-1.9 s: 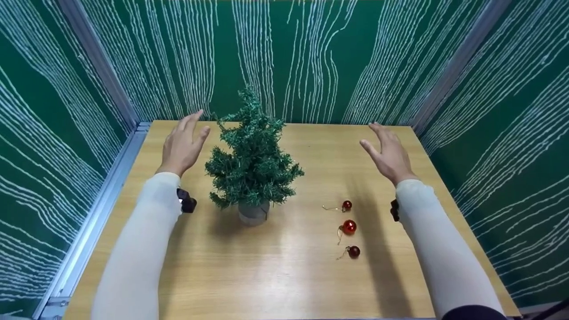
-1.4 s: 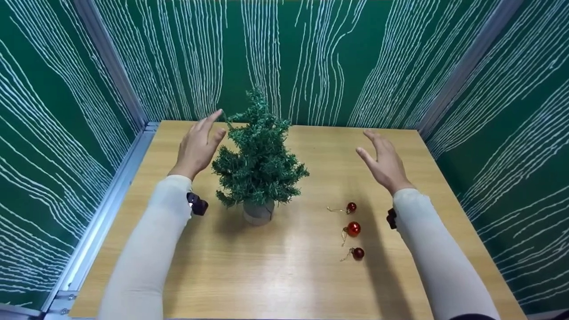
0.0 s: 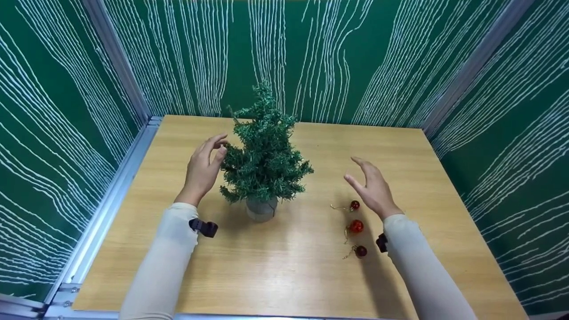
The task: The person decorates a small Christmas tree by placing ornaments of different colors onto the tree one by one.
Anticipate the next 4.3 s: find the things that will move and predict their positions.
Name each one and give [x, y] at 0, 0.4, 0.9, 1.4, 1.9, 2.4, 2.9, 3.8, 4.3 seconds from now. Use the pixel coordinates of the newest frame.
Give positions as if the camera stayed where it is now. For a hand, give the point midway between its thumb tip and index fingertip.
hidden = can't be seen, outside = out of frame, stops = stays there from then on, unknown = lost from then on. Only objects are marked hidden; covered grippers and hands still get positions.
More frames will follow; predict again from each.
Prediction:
left hand: [238, 139] [232, 146] [232, 160] [228, 167] [233, 181] [236, 186] stops
right hand: [360, 165] [360, 171] [360, 182] [358, 190] [361, 197] [365, 204] [368, 217] [367, 229] [364, 244]

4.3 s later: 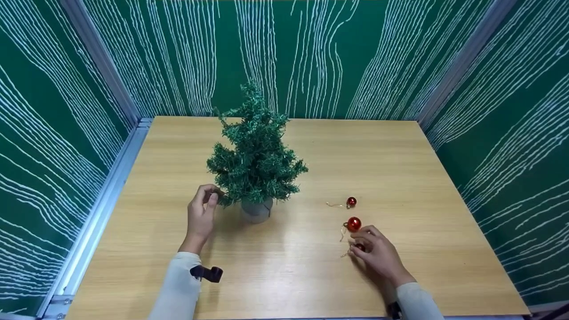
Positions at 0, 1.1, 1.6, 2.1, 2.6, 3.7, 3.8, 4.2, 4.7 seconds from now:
dark red ball ornament: [359, 248] [359, 248] [362, 249] [359, 249] [358, 243] [344, 235] [344, 234] [338, 233] [329, 229]
left hand: [229, 190] [228, 191] [228, 192] [230, 192] [233, 194] [239, 198] [239, 198] [240, 199] [243, 201]
right hand: [362, 241] [363, 246] [367, 249] [366, 248] [365, 241] [351, 234] [351, 233] [346, 231] [338, 229]

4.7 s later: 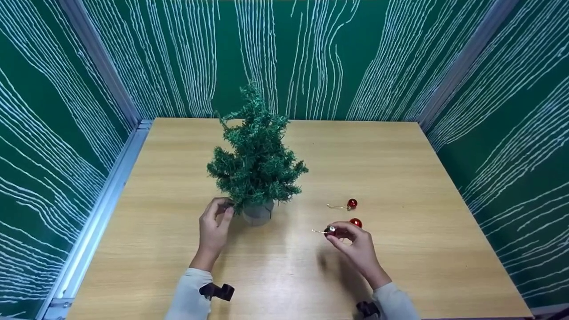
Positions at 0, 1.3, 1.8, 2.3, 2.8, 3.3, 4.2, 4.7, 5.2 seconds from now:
dark red ball ornament: [330, 231] [322, 231] [315, 229] [309, 228] [303, 228] [303, 227] [298, 228] [300, 230] [301, 232]
left hand: [244, 203] [263, 211] [273, 213] [279, 215] [284, 215] [289, 216] [282, 220] [289, 232] [296, 233]
right hand: [340, 231] [332, 230] [325, 228] [319, 226] [314, 226] stops

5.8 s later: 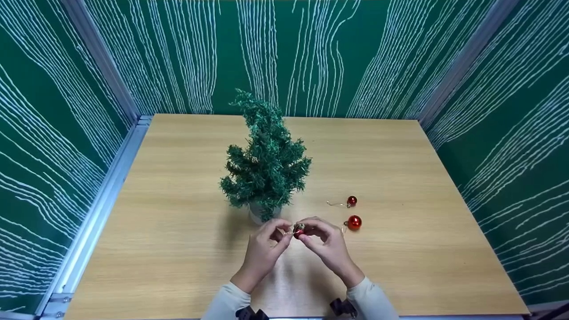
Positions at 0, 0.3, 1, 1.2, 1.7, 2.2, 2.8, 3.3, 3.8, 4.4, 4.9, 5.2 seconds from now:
dark red ball ornament: [299, 231] [299, 231] [298, 231] [299, 233] [295, 242] stops
right hand: [310, 228] [310, 229] [308, 230] [307, 232] [300, 240] [300, 240] [303, 235] stops

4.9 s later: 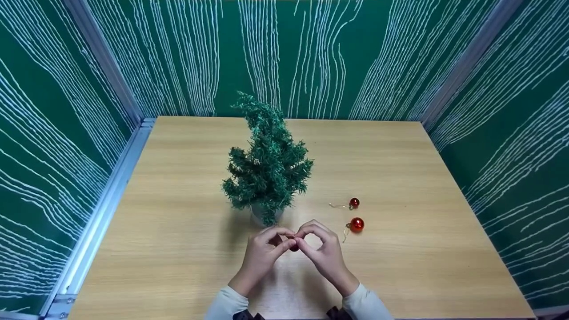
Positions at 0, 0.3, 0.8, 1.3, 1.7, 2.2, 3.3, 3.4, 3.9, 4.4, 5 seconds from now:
dark red ball ornament: [294, 247] [293, 247] [287, 246] [284, 242] [276, 239] [268, 235] [273, 239] [272, 238] [268, 235] [272, 236] [273, 235]
left hand: [307, 237] [304, 238] [298, 236] [292, 232] [284, 228] [275, 222] [274, 220] [275, 219] [279, 218] [280, 224] [280, 222]
right hand: [307, 236] [304, 235] [302, 235] [298, 233] [292, 229] [282, 224] [281, 221] [281, 221] [286, 221] [288, 226] [290, 224]

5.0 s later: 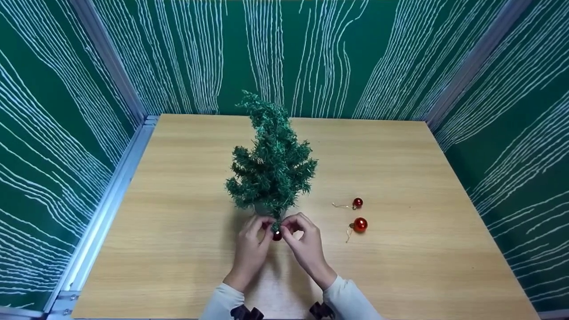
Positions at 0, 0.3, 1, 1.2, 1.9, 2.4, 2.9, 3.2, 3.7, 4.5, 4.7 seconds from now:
left hand: [284, 222] [279, 217] [283, 204] [286, 204] [281, 203] [280, 203] [279, 203] stops
right hand: [293, 224] [299, 225] [355, 220] [369, 221] [375, 223] stops

